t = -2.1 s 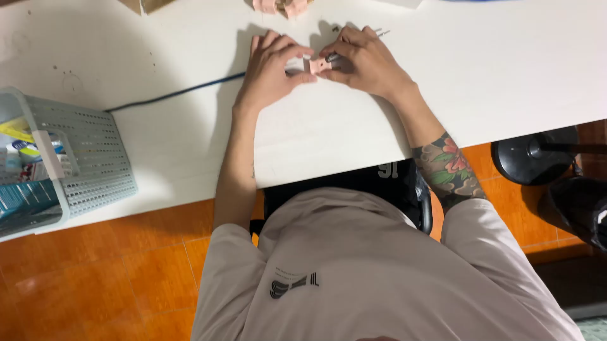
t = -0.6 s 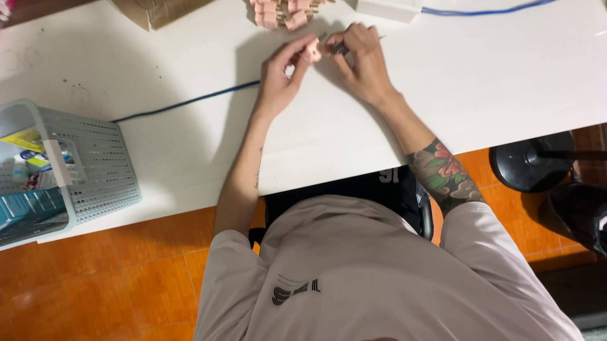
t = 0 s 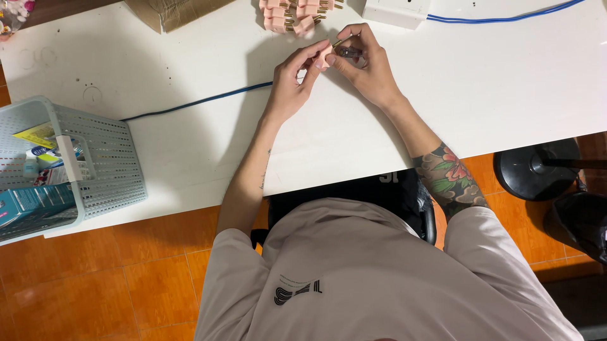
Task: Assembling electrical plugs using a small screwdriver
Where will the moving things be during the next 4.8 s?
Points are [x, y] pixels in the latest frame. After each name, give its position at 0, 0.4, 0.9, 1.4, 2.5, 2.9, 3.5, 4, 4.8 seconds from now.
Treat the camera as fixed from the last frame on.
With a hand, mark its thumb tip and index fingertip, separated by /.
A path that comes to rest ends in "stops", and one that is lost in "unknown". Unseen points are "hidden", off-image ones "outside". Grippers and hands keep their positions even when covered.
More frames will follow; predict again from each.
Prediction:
pink two-pin plug: [324, 57] [327, 58] [302, 36] [309, 40] [325, 46] [292, 30] [301, 34] [309, 36] [311, 37]
small clear-handled screwdriver: [351, 53] [352, 53] [370, 40] [354, 46] [363, 44] [367, 43] [344, 54] [344, 46] [345, 45]
left hand: [320, 62]/[326, 42] [322, 63]/[331, 46] [306, 52]/[302, 35] [305, 45]/[310, 45] [315, 52]/[324, 48] [282, 38]/[288, 36] [290, 41]/[297, 37] [307, 49]/[304, 45] [308, 50]/[303, 50]
right hand: [327, 57]/[340, 41] [328, 56]/[341, 44] [345, 42]/[350, 35] [340, 47]/[335, 44] [348, 42]/[343, 40] [353, 41]/[368, 42] [340, 56]/[340, 46] [343, 51]/[350, 42] [349, 46]/[341, 39]

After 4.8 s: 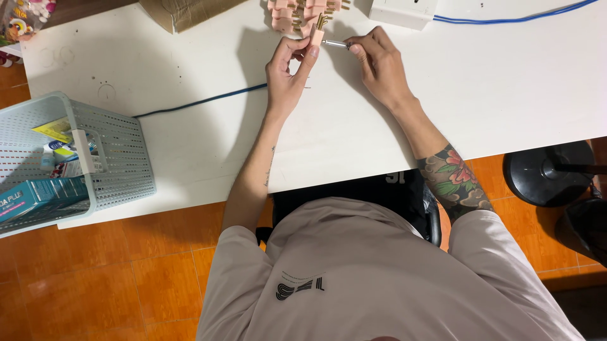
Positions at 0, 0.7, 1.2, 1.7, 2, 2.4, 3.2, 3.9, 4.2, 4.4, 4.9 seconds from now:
pink two-pin plug: [317, 37] [316, 37] [316, 37] [315, 37] [312, 36] [314, 42] [326, 65] [259, 33] [196, 3] hidden hidden
small clear-handled screwdriver: [349, 45] [349, 48] [348, 46] [348, 46] [349, 50] [345, 56] [349, 57] stops
left hand: [313, 50]/[308, 50] [313, 50]/[309, 48] [312, 50]/[309, 48] [312, 50]/[307, 49] [309, 50]/[306, 50] [308, 53]/[306, 52] [323, 72]/[323, 59] [289, 85]/[279, 82] [298, 86]/[290, 84] [301, 87]/[296, 85] [295, 83]/[294, 87]
right hand: [354, 46]/[346, 40] [346, 52]/[349, 43] [351, 48]/[348, 44] [354, 46]/[347, 44] [346, 57]/[350, 51] [343, 62]/[342, 60] [328, 74]/[331, 56] [265, 39]/[267, 20] [205, 6]/[220, 7] unknown

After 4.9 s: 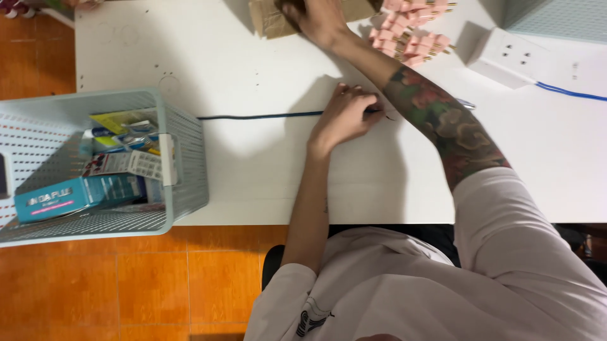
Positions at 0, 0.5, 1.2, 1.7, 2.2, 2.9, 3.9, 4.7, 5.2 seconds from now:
small clear-handled screwdriver: [461, 102] [461, 102] [461, 102] hidden hidden hidden hidden [454, 95] [484, 67]
blue cable with stripped ends: [283, 115] [306, 110] [323, 114] [316, 114] [309, 115] [307, 112] [303, 112] [285, 101] [281, 93]
left hand: [381, 112]/[376, 115] [410, 98]/[400, 102] [426, 106]/[420, 109] [428, 105]/[418, 109] [428, 106]/[416, 110] [425, 103]/[422, 103] [428, 97]/[414, 100] [397, 88]/[391, 94] [416, 68]/[412, 47]
right hand: [287, 3]/[289, 7] [441, 98]/[439, 87] [435, 104]/[435, 96] [446, 106]/[445, 94] [447, 104]/[441, 107] [440, 106]/[438, 98] [436, 103]/[439, 111] [442, 105]/[445, 87] [481, 71]/[485, 66]

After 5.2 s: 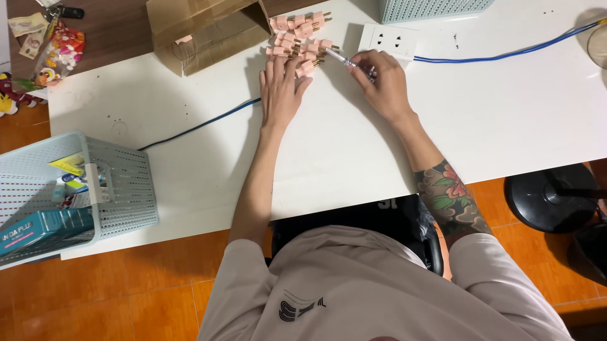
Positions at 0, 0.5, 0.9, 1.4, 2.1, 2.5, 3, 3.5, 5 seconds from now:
small clear-handled screwdriver: [351, 63] [365, 60] [337, 79] [330, 87] [328, 92] [323, 93] [324, 93] [325, 92] [324, 87]
pink two-pin plug: [304, 68] [322, 97] [322, 98] [317, 100] [319, 109] [317, 107] [318, 110] [318, 110] [323, 107]
left hand: [310, 77]/[297, 61] [328, 109]/[317, 93] [328, 107]/[318, 98] [325, 110]/[314, 99] [321, 116]/[313, 108] stops
right hand: [349, 67]/[354, 62] [352, 63]/[354, 58] [334, 85]/[339, 63] [323, 96]/[333, 78] [318, 94]/[317, 75] [320, 97]/[317, 81] [318, 97]/[314, 79] [318, 98]/[314, 79] [326, 91]/[318, 74]

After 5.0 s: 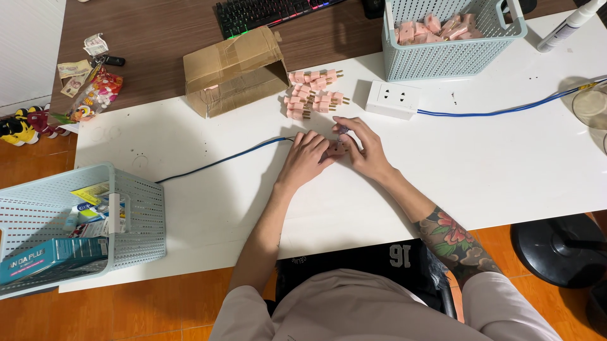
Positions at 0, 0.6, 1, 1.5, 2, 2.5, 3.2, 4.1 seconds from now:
small clear-handled screwdriver: [340, 132] [342, 134] [340, 132] [368, 130] [360, 151] [353, 148] [357, 156] [365, 127]
pink two-pin plug: [336, 150] [335, 149] [335, 149] [332, 142] [308, 128] [304, 128] [332, 159] [334, 159]
left hand: [335, 159]/[326, 151] [334, 159]/[329, 149] [337, 158]/[326, 153] [325, 135]/[331, 127] [299, 122]/[304, 113] [294, 123]/[300, 114] [330, 147]/[332, 136] [340, 164]/[334, 159]
right hand: [341, 135]/[335, 120] [339, 137]/[334, 120] [339, 135]/[336, 119] [361, 131]/[351, 122] [342, 155]/[336, 150] [329, 150]/[321, 143] [337, 168]/[337, 154] [364, 131]/[357, 122]

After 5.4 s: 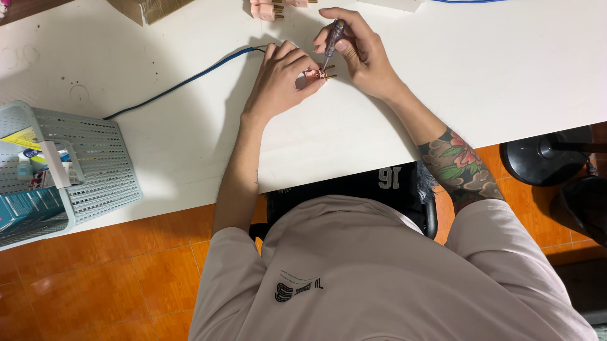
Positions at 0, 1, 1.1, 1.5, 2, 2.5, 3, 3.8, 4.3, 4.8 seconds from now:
small clear-handled screwdriver: [332, 43] [324, 57] [325, 55] [324, 59] [326, 55] [333, 53] [366, 2] [346, 13] [356, 21] [356, 21]
blue cable with stripped ends: [186, 81] [186, 81] [186, 81] [186, 81] [186, 81] [186, 81] [186, 81] [183, 86] [204, 99] [207, 100]
pink plug cover half: hidden hidden hidden hidden hidden hidden [340, 42] [340, 40] [332, 46] [322, 52]
left hand: [325, 79]/[311, 77] [321, 81]/[313, 71] [322, 81]/[313, 71] [322, 79]/[312, 76] [323, 82]/[304, 79] [327, 81]/[316, 79] [319, 56]/[321, 46] [259, 52]/[256, 57] [299, 57]/[293, 62] [300, 59]/[289, 65]
right hand: [336, 41]/[323, 15] [315, 63]/[311, 43] [323, 56]/[313, 38] [319, 66]/[310, 45] [327, 56]/[313, 38] [325, 54]/[321, 33] [368, 2]/[369, 1] [339, 44]/[348, 20] [310, 71]/[313, 48] [313, 68]/[315, 59]

